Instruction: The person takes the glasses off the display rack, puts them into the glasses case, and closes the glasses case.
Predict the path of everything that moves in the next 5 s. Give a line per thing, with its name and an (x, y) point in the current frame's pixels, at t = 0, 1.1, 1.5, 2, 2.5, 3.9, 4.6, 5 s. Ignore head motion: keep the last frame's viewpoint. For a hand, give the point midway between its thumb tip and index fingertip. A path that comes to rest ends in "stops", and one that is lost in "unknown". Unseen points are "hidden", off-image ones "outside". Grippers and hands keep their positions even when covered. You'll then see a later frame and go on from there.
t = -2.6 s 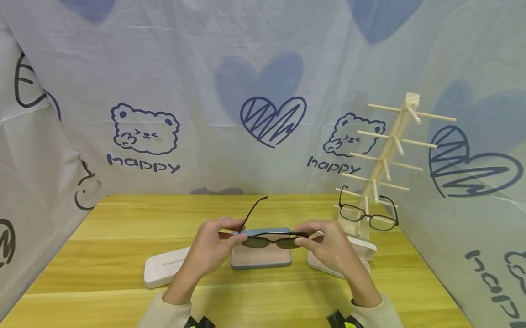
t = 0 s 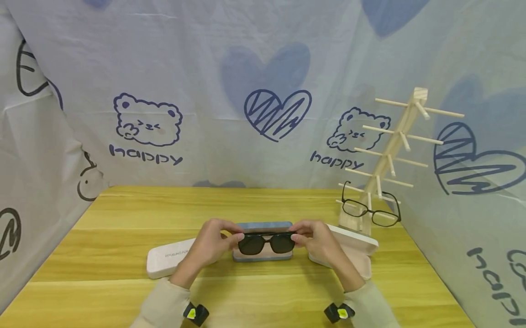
left hand: (244, 231) (238, 234) (239, 236) (239, 238) (234, 235) (240, 221) (242, 225) (242, 227)

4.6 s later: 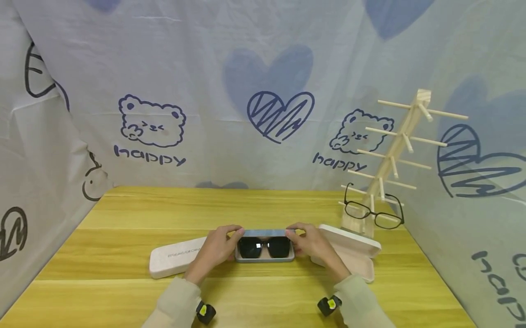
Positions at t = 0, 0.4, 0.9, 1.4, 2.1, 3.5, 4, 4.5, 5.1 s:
left hand: (244, 226) (244, 228) (244, 231) (245, 234) (244, 241) (258, 221) (288, 216) (319, 208) (339, 201)
right hand: (283, 228) (283, 230) (284, 233) (283, 236) (286, 243) (303, 227) (346, 215) (384, 212) (393, 210)

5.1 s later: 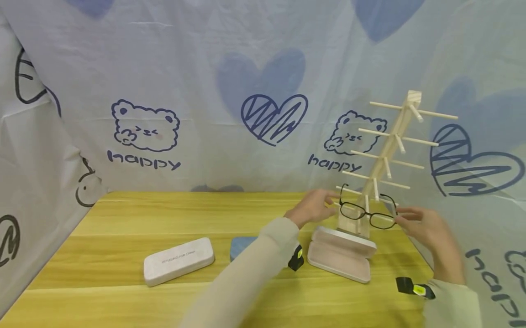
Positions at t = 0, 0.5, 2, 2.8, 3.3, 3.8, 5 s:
black-framed clear eyeglasses: (367, 215) (368, 214) (339, 219) (309, 227) (296, 233) (289, 240) (279, 240)
left hand: (335, 202) (343, 202) (310, 206) (282, 208) (269, 211) (263, 221) (254, 221)
right hand: (388, 210) (385, 213) (358, 218) (330, 212) (314, 226) (305, 226) (294, 231)

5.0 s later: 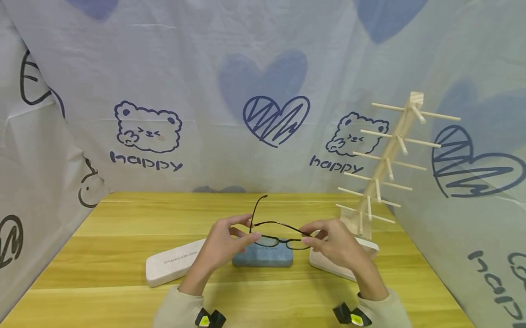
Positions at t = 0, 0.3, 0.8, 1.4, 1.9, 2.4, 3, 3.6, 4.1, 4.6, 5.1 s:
black-framed clear eyeglasses: (282, 241) (283, 241) (284, 242) (284, 243) (284, 243) (283, 243) (283, 245) (286, 243) (301, 241) (321, 243) (339, 249)
left hand: (256, 221) (257, 222) (259, 224) (261, 227) (262, 230) (263, 233) (262, 234) (265, 230) (276, 228) (294, 229) (309, 233)
right hand: (296, 232) (296, 234) (297, 234) (297, 233) (298, 232) (298, 232) (298, 233) (301, 230) (318, 233) (339, 239) (357, 247)

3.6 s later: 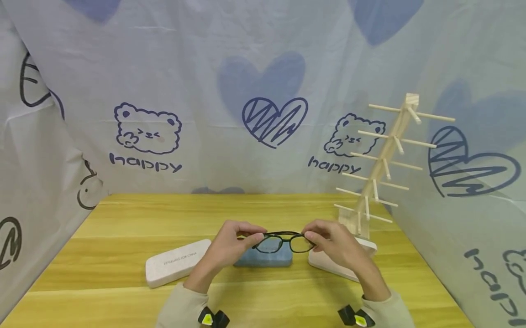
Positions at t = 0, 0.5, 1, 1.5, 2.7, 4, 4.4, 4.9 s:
black-framed clear eyeglasses: (285, 242) (300, 240) (320, 243) (337, 248) (343, 258) stops
left hand: (264, 230) (276, 228) (293, 229) (308, 233) (314, 241) (312, 246) (306, 244) (314, 223)
right hand: (300, 230) (317, 232) (338, 238) (356, 246) (361, 257) (358, 257) (358, 257) (369, 241)

